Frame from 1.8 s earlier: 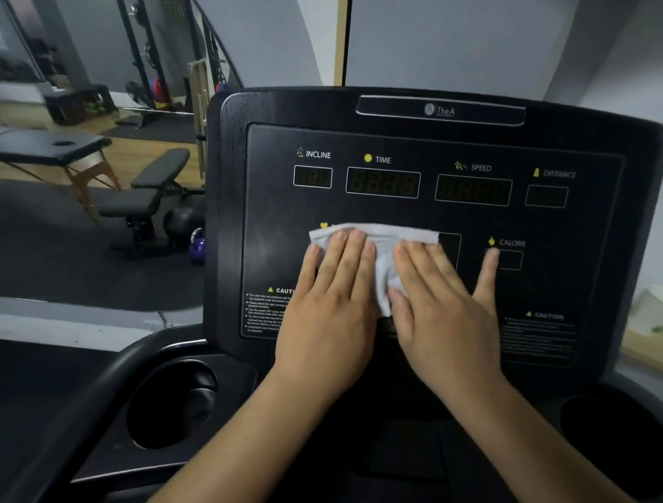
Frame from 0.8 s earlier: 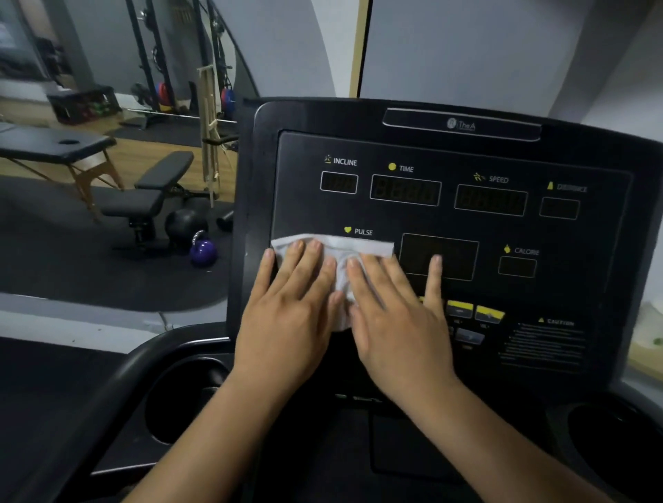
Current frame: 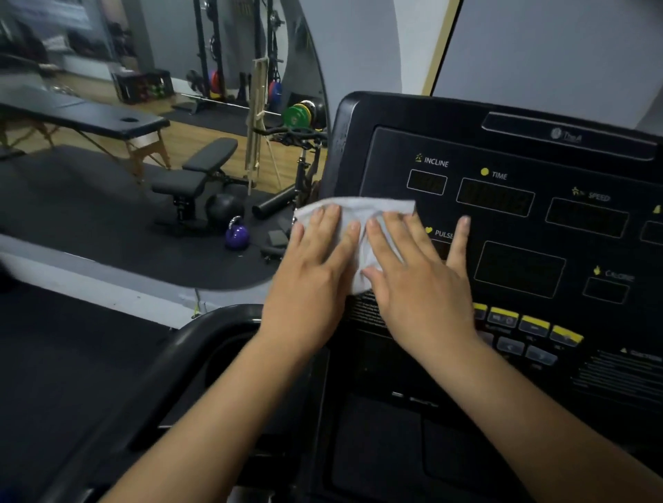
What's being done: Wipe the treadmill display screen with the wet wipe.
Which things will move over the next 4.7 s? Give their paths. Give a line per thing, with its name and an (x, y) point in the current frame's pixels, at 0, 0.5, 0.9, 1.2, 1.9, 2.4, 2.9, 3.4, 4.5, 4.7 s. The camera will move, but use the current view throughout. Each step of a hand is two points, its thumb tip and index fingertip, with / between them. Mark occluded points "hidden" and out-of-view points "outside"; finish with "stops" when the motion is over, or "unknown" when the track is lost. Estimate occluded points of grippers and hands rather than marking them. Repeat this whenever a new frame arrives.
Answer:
white wet wipe: (357, 236) (376, 128) (351, 255) (338, 301) (336, 284) (364, 279) (384, 308) (402, 330) (460, 344) (485, 310)
left hand: (343, 263)/(345, 224) (367, 159)/(373, 108) (334, 282)/(342, 241) (324, 329)/(335, 291) (321, 314)/(331, 269) (353, 312)/(356, 253) (363, 334)/(376, 291) (356, 357)/(403, 318) (428, 365)/(458, 354) (444, 324)/(481, 308)
right hand: (372, 264)/(378, 221) (382, 163)/(393, 110) (369, 277)/(372, 233) (357, 329)/(358, 284) (354, 305)/(352, 263) (375, 320)/(381, 266) (409, 336)/(402, 302) (450, 356)/(431, 329) (499, 388)/(466, 362) (526, 339)/(495, 312)

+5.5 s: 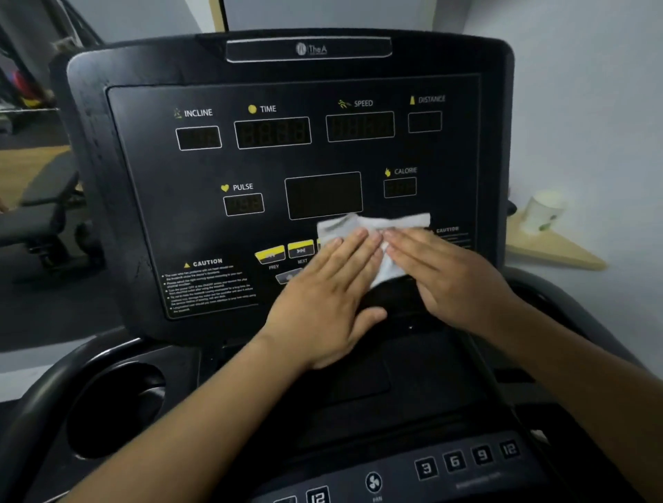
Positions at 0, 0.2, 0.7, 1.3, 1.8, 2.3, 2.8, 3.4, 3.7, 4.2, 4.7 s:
white wet wipe: (375, 247) (394, 266) (416, 265) (462, 211) (467, 267) (469, 151) (443, 282) (350, 294) (279, 306) (193, 319) (273, 317)
left hand: (383, 304)/(374, 246) (405, 326)/(397, 266) (427, 310)/(425, 266) (458, 238)/(465, 205) (459, 291)/(475, 263) (455, 182)/(470, 149) (448, 327)/(444, 286) (339, 344)/(342, 305) (265, 355)/(272, 316) (182, 367)/(192, 327) (265, 366)/(268, 326)
right hand: (422, 266)/(391, 240) (431, 303)/(407, 265) (450, 299)/(431, 270) (485, 245)/(476, 211) (496, 295)/(482, 264) (497, 187)/(490, 150) (470, 312)/(456, 282) (395, 327)/(372, 294) (326, 343)/(307, 309) (241, 362)/(226, 318) (319, 349)/(310, 318)

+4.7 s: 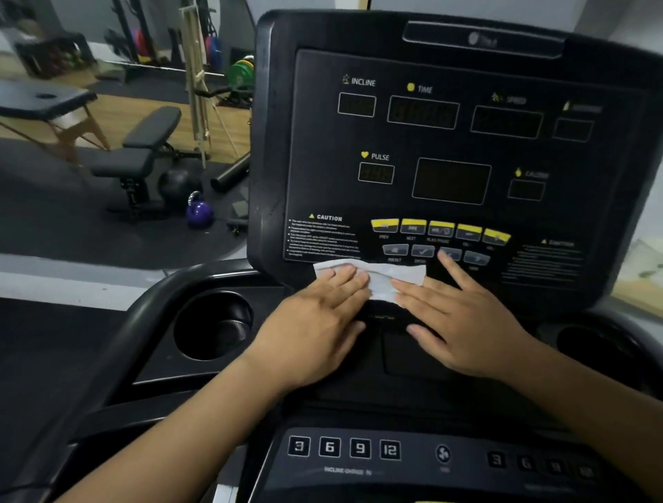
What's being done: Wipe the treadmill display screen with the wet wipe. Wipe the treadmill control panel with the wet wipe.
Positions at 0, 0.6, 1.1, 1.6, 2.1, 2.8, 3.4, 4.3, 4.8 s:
white wet wipe: (370, 282) (420, 286) (370, 290) (436, 300) (320, 290) (280, 361) (303, 339) (306, 318) (324, 372)
left hand: (359, 322)/(361, 290) (392, 342)/(396, 296) (360, 338)/(353, 293) (413, 344)/(405, 302) (301, 319)/(307, 298) (315, 406)/(313, 355) (303, 368)/(311, 344) (300, 323)/(303, 319) (315, 413)/(307, 393)
right hand: (408, 322)/(400, 293) (472, 329)/(467, 301) (378, 356)/(380, 298) (445, 359)/(445, 308) (316, 351)/(317, 293) (310, 392)/(299, 358) (297, 395)/(291, 344) (263, 382)/(293, 326) (331, 455)/(315, 375)

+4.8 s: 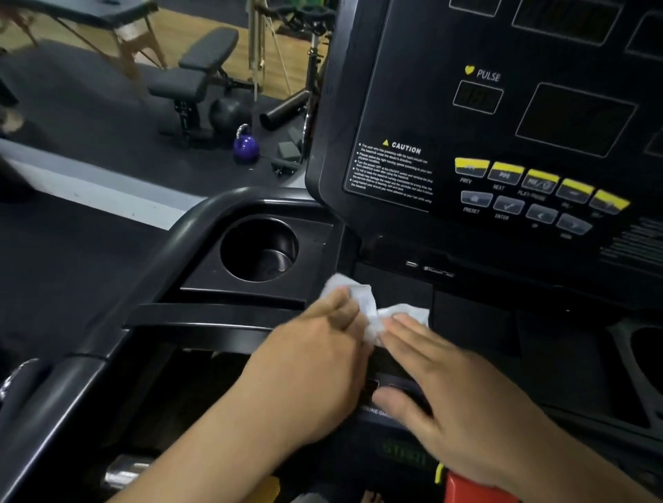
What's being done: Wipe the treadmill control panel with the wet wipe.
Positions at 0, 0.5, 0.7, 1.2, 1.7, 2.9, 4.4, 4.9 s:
white wet wipe: (373, 312) (386, 283) (390, 305) (387, 282) (384, 305) (400, 290) (514, 358) (498, 353)
left hand: (358, 351)/(347, 331) (389, 320)/(371, 282) (381, 347)/(358, 334) (396, 328)/(379, 285) (391, 350)/(381, 318) (410, 326)/(401, 293) (546, 408)/(520, 378) (527, 404)/(508, 376)
right hand: (377, 393)/(362, 314) (388, 335)/(374, 297) (395, 364)/(372, 318) (385, 337)/(384, 284) (373, 404)/(378, 326) (387, 370)/(384, 299) (545, 414)/(499, 364) (527, 408)/(481, 360)

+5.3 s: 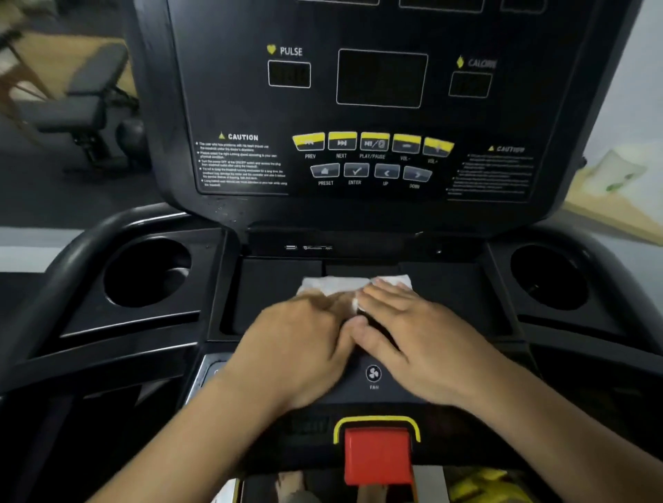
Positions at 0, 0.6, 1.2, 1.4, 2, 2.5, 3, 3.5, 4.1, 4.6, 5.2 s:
white wet wipe: (354, 291) (356, 276) (402, 276) (390, 295) (439, 303) (450, 283) (452, 273) (460, 286) (457, 286) (464, 300) (481, 271)
left hand: (362, 315)/(364, 289) (362, 298)/(349, 263) (430, 309)/(414, 263) (419, 334)/(398, 298) (441, 327)/(437, 302) (469, 333)/(435, 271) (476, 323)/(450, 276) (485, 361)/(471, 292) (479, 339)/(457, 280) (483, 357)/(461, 297) (491, 321)/(481, 274)
right hand: (356, 324)/(349, 285) (358, 306)/(355, 267) (418, 303)/(405, 269) (414, 328)/(389, 286) (468, 323)/(434, 323) (464, 318)/(435, 285) (461, 294)/(440, 270) (454, 312)/(443, 294) (479, 335)/(452, 287) (484, 362)/(456, 310) (488, 301)/(465, 269)

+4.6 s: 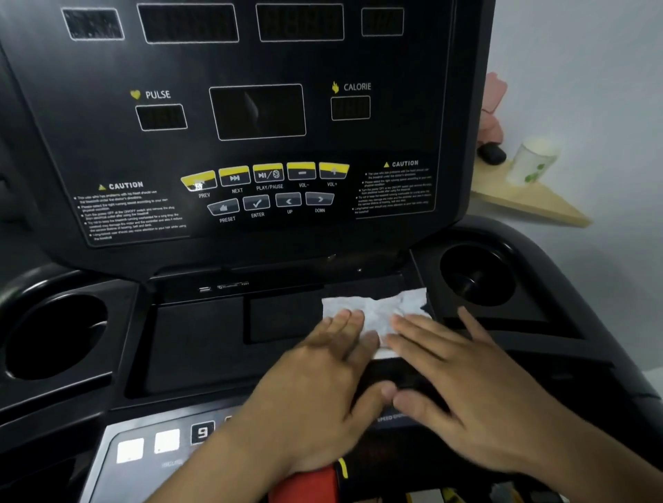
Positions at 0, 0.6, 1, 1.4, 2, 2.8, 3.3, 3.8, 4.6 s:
white wet wipe: (376, 320) (394, 286) (392, 287) (392, 309) (411, 319) (422, 334) (445, 346) (432, 373) (457, 442)
left hand: (391, 380)/(380, 315) (408, 336)/(402, 287) (411, 344)/(397, 288) (417, 356)/(405, 303) (436, 376)/(426, 321) (431, 400)/(412, 344) (462, 412)/(436, 348) (472, 452)/(434, 378) outside/(453, 419)
right hand: (390, 387)/(377, 329) (389, 322)/(386, 283) (389, 329)/(383, 288) (407, 355)/(387, 304) (439, 368)/(407, 303) (461, 399)/(434, 311) (472, 417)/(445, 332) (470, 460)/(440, 365) outside/(475, 404)

